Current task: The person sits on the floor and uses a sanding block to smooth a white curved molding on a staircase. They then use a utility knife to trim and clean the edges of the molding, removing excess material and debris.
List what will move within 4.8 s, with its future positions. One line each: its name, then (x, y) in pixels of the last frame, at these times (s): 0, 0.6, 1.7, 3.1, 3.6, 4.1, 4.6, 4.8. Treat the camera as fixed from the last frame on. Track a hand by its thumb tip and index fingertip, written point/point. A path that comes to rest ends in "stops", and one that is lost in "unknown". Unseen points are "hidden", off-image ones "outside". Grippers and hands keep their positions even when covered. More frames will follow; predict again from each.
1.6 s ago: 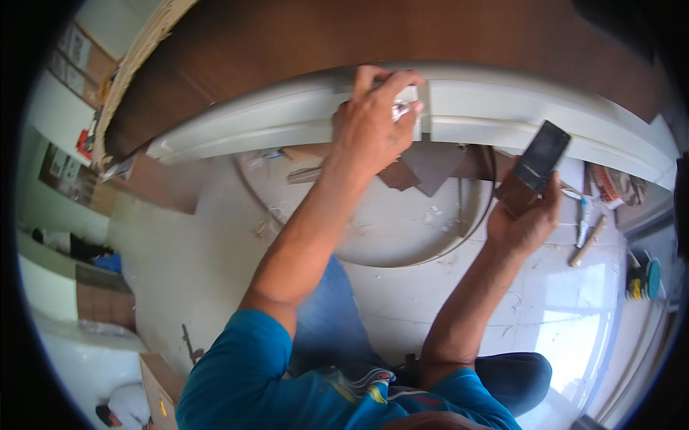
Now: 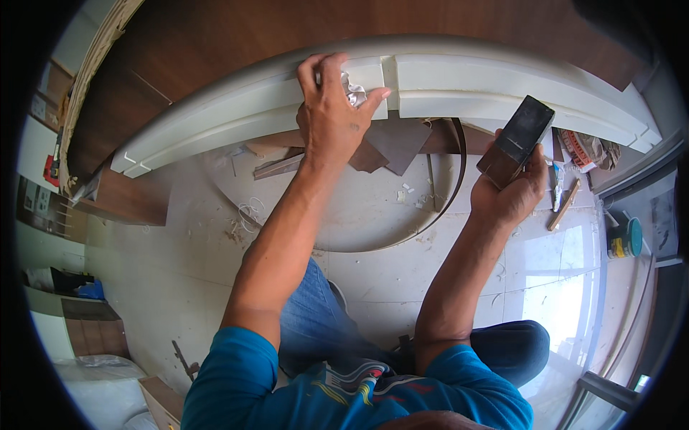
wooden sanding block with black sandpaper: (517, 140) (506, 151) (359, 127) (341, 104) (320, 102) (343, 98) (348, 95) (326, 99)
white rag: (353, 94) (308, 92) (261, 109) (248, 103) (242, 103) stops
left hand: (383, 93)/(348, 58) (330, 75)/(322, 59) (271, 105)/(304, 82) (260, 95)/(288, 72) (252, 96)/(280, 74) (253, 95)/(279, 73) (251, 96)/(274, 75) (249, 96)/(273, 74)
right hand: (541, 150)/(529, 133) (525, 150)/(515, 133) (379, 116)/(397, 114) (335, 93)/(382, 112) (311, 97)/(369, 110) (326, 88)/(380, 108) (332, 87)/(384, 107) (316, 90)/(370, 105)

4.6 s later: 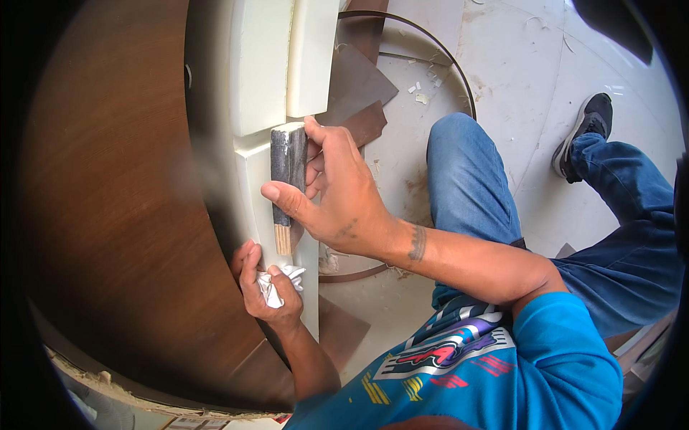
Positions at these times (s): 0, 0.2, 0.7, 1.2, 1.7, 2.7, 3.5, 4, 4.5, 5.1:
wooden sanding block with black sandpaper: (286, 181) (288, 213) (287, 177) (288, 193) (290, 214) (286, 218) (285, 171) (285, 182) (289, 180) (289, 175)
left hand: (273, 270)/(253, 247) (272, 273)/(252, 249) (275, 281)/(232, 245) (281, 302)/(229, 244) (275, 303)/(228, 244) (278, 304)/(229, 244) (278, 302)/(224, 242) stops
right hand: (273, 204)/(309, 131) (274, 227)/(303, 151) (276, 200)/(311, 134) (277, 205)/(311, 134) (272, 221)/(303, 152) (264, 229)/(301, 151) (267, 196)/(304, 125) (265, 205)/(303, 135) (262, 186)/(306, 117) (266, 191)/(304, 123)

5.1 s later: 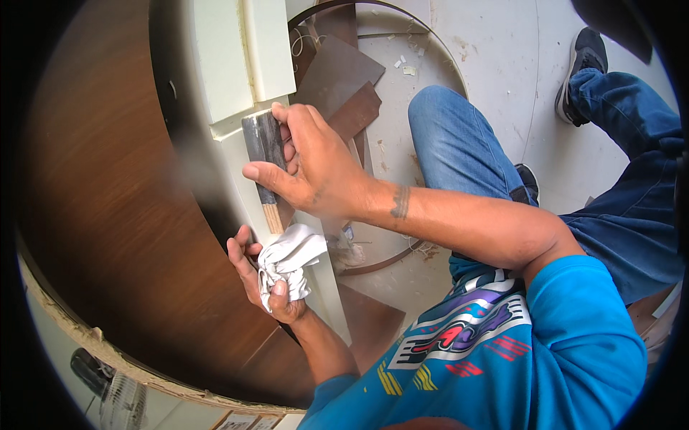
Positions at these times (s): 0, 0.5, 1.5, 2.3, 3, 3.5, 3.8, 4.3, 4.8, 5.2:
wooden sanding block with black sandpaper: (266, 161) (263, 161) (481, 23) (496, 41) stops
white rag: (287, 262) (285, 262) (290, 242) (256, 139) (261, 211) (305, 88) (316, 59) (316, 53) (321, 91) (306, 172)
left hand: (281, 284)/(232, 234) (281, 284)/(232, 234) (296, 269)/(280, 252) (329, 229)/(310, 222) (291, 279)/(281, 267) (304, 178)/(282, 196) (257, 129)/(218, 190) (255, 144)/(218, 185) (283, 155)/(280, 159) (312, 186)/(272, 183)
right hand: (254, 181)/(280, 114) (247, 175)/(275, 113) (475, 28)/(483, 8) (291, 121)/(272, 98) (292, 153)/(265, 160) (326, 91)/(310, 81) (330, 78)/(318, 70) (315, 73)/(323, 77) (309, 112)/(305, 107) (312, 190)/(293, 177)

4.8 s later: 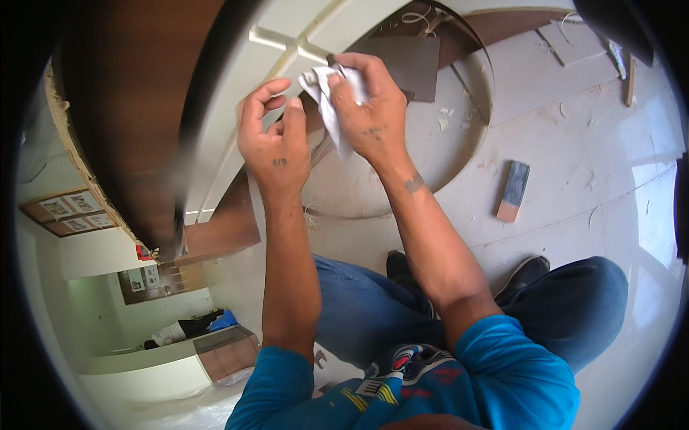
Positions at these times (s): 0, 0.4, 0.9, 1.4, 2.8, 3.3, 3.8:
white rag: (332, 95) (269, 126) (305, 150) (292, 131) (395, 260) stops
black and silver utility knife: hidden hidden hidden hidden hidden (99, 263) (276, 103)
left hand: (284, 86)/(283, 82) (275, 124)/(263, 88) (267, 129)/(261, 121) (292, 120)/(301, 115) (106, 190)/(114, 189) (105, 279)/(110, 267) (252, 154)/(279, 138)
right hand: (336, 77)/(341, 69) (277, 121)/(278, 100) (299, 126)/(292, 123) (299, 134)/(294, 120) (397, 268)/(397, 262) (315, 242)/(326, 229) (257, 126)/(259, 107)

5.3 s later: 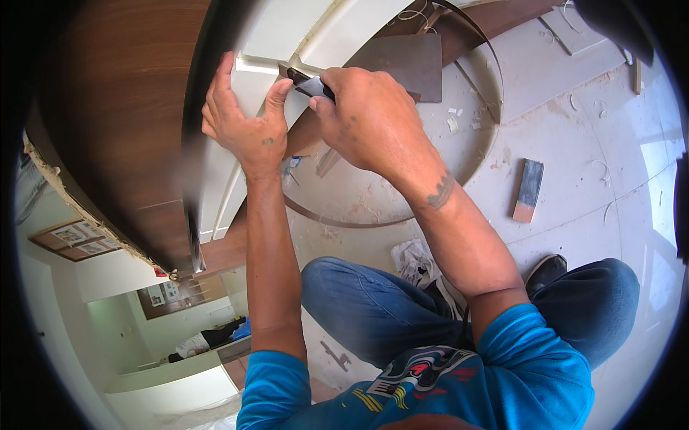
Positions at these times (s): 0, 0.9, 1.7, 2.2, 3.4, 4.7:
black and silver utility knife: (321, 88) (320, 97) (316, 93) (316, 92) (371, 81) (386, 87)
left hand: (300, 80)/(230, 56) (293, 81)/(229, 59) (294, 81)/(228, 62) (293, 78)/(228, 60) (270, 71)/(225, 65) (331, 99)/(340, 91)
right hand: (321, 105)/(337, 107) (328, 109)/(337, 108) (320, 109)/(329, 107) (322, 110)/(327, 100) (370, 95)/(380, 99) (398, 127)/(393, 49)

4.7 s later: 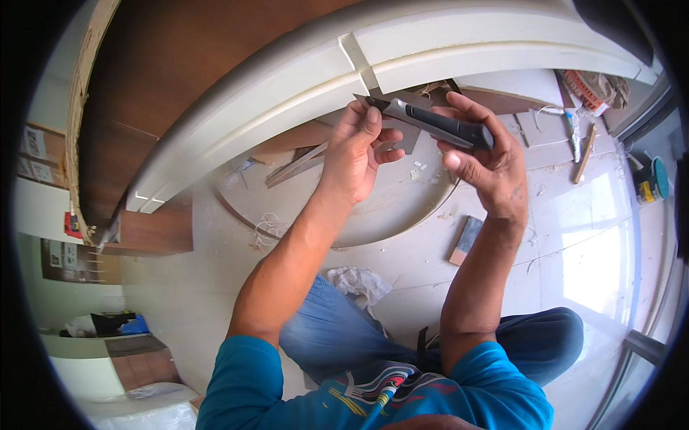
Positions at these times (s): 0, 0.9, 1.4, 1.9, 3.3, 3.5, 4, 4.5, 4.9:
black and silver utility knife: (428, 120) (427, 105) (423, 102) (436, 102) (425, 92) (419, 93) (432, 95) (425, 94) (431, 96)
left hand: (376, 110)/(379, 108) (366, 89)/(344, 97) (367, 85)/(341, 97) (366, 87)/(342, 95) (357, 84)/(341, 75) stops
right hand: (439, 148)/(449, 98) (411, 100)/(419, 89) (409, 94)/(413, 86) (423, 94)/(423, 86) (406, 81)/(412, 82) (402, 82)/(407, 83) (417, 83)/(416, 84) (409, 84)/(412, 85) (416, 84)/(417, 86)

